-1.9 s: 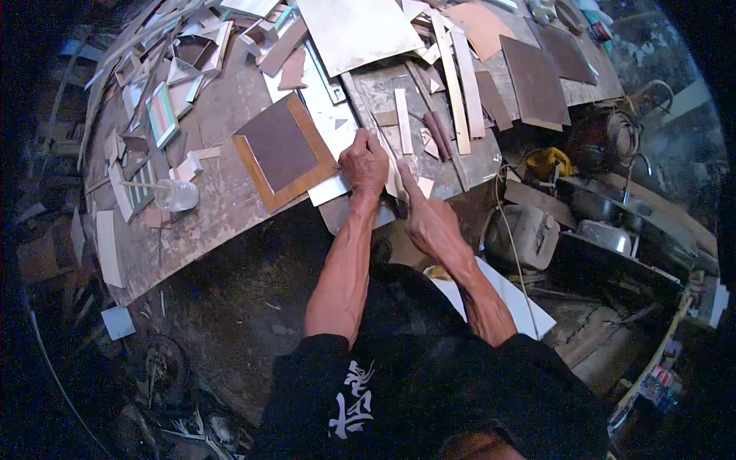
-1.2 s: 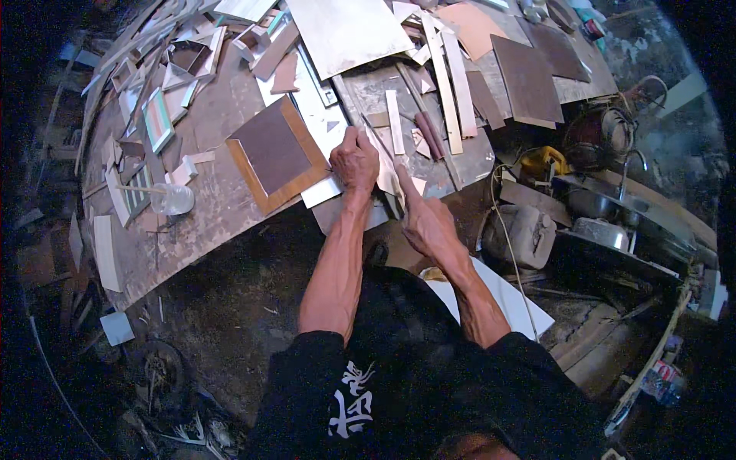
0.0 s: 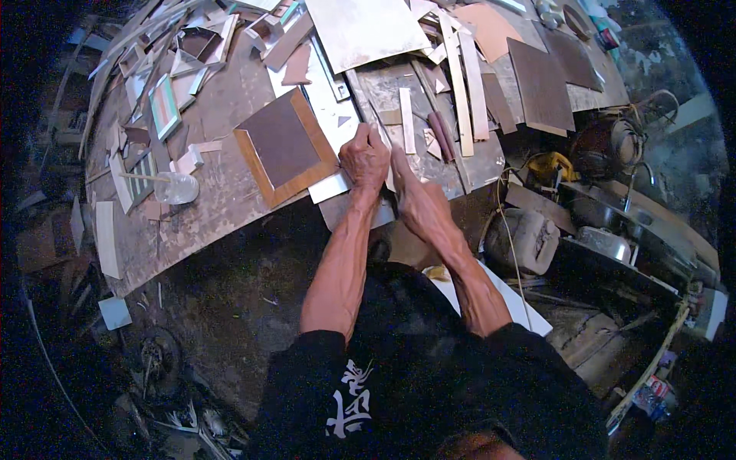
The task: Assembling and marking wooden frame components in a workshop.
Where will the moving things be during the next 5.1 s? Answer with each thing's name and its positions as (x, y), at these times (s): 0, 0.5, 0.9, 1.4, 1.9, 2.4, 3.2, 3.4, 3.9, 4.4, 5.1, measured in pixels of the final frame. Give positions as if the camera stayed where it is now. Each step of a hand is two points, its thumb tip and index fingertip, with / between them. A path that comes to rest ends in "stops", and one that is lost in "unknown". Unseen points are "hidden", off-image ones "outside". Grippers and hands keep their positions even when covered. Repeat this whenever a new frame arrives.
blue hacksaw blade with wrapped grip: (388, 137) (389, 151) (389, 137) (385, 134) (386, 135) (391, 141) (391, 147) (385, 132) (387, 134) (390, 141) (400, 157)
right hand: (411, 193)/(401, 153) (410, 201)/(402, 159) (413, 195)/(403, 152) (408, 188)/(403, 152) (411, 192)/(402, 150) (414, 192)/(404, 154) (411, 191)/(402, 155) (412, 193)/(404, 153) (415, 197)/(405, 158) (416, 197)/(408, 157) (420, 207)/(415, 165)

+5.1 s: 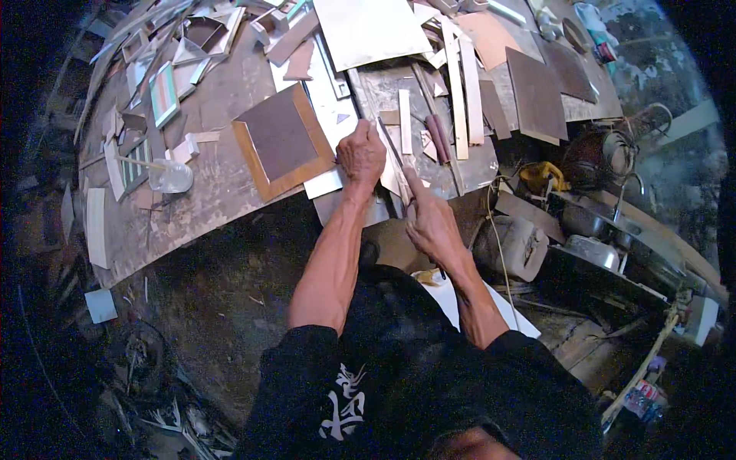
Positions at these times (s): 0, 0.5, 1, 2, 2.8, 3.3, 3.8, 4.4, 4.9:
blue hacksaw blade with wrapped grip: (397, 156) (390, 142) (389, 149) (390, 158) (427, 172) (418, 180) (416, 186) (431, 179) (416, 175)
pale wooden strip with mitered end: (389, 167) (389, 166) (388, 167) (386, 168) (383, 167) (382, 188) (377, 181) (362, 198) (378, 192)
left hand: (373, 123)/(370, 130) (372, 124)/(369, 132) (372, 124)/(368, 133) (371, 125)/(369, 133) (366, 120)/(361, 130) (419, 154)/(405, 144) (411, 153)/(397, 134) (376, 144)/(371, 158) (374, 137)/(379, 148)
right hand: (415, 206)/(411, 165) (406, 193)/(402, 152) (406, 199)/(401, 158) (410, 205)/(399, 164) (426, 210)/(418, 203) (418, 224)/(412, 214) (414, 226)/(407, 226) (430, 202)/(416, 217) (396, 220)/(405, 211)

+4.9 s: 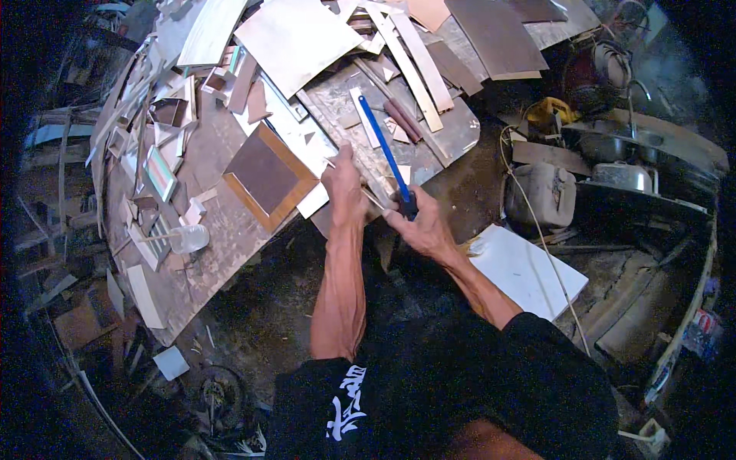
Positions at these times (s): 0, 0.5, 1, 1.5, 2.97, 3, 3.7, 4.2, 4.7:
blue hacksaw blade with wrapped grip: (392, 164) (408, 159) (380, 159) (374, 164) (363, 155) (360, 150) (363, 153) (359, 149) (360, 145)
pale wooden strip with mitered end: (363, 192) (374, 180) (374, 178) (374, 180) (369, 168) stops
left hand: (343, 143)/(354, 151) (360, 157)/(356, 156) (348, 151)/(342, 148) stops
right hand: (386, 213)/(395, 201) (398, 201)/(406, 185) (407, 203)/(400, 167) (402, 207)/(388, 172) (396, 203)/(379, 163) (396, 202)/(379, 162) (395, 200)/(377, 161) (391, 191)/(375, 159) (390, 187)/(373, 155)

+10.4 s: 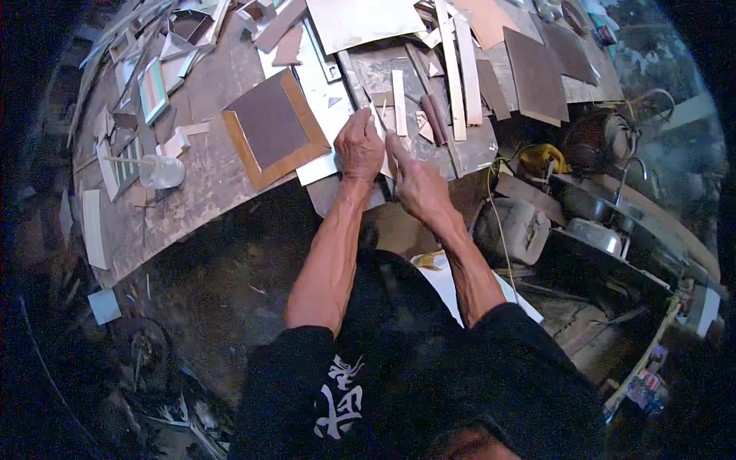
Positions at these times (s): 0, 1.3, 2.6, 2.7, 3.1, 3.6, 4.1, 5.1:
blue hacksaw blade with wrapped grip: (383, 128) (463, 149) (394, 160) (394, 159) (394, 159) (390, 151) (389, 162) (392, 155)
pale wooden strip with mitered end: (384, 153) (377, 129) (380, 157) (381, 158) (381, 157) (384, 155) stops
left hand: (366, 122)/(366, 115) (374, 131)/(377, 117) stops
right hand: (405, 187)/(396, 144) (453, 181)/(450, 170) (410, 218)/(410, 178) (411, 219)/(410, 180) (408, 230)/(410, 180) (409, 208)/(402, 168) (409, 216)/(402, 171) (412, 214)/(404, 172)

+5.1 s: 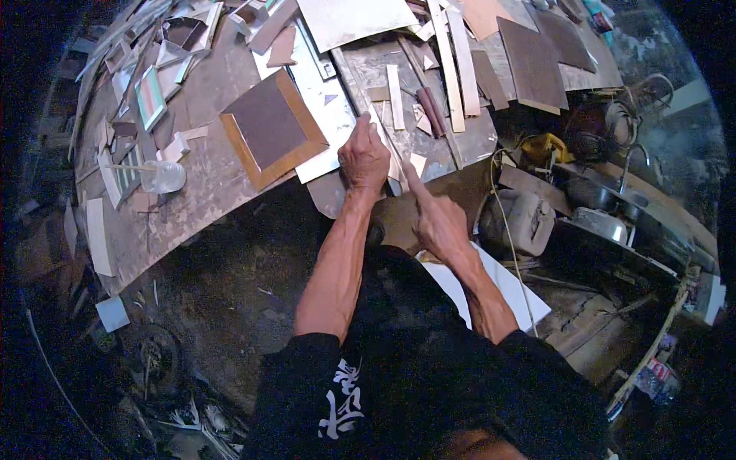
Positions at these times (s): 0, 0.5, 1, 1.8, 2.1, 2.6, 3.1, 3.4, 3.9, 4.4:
blue hacksaw blade with wrapped grip: (393, 148) (389, 144) (386, 133) (390, 140) (390, 136) (397, 152) (395, 157) (394, 158) (392, 152) (390, 146)

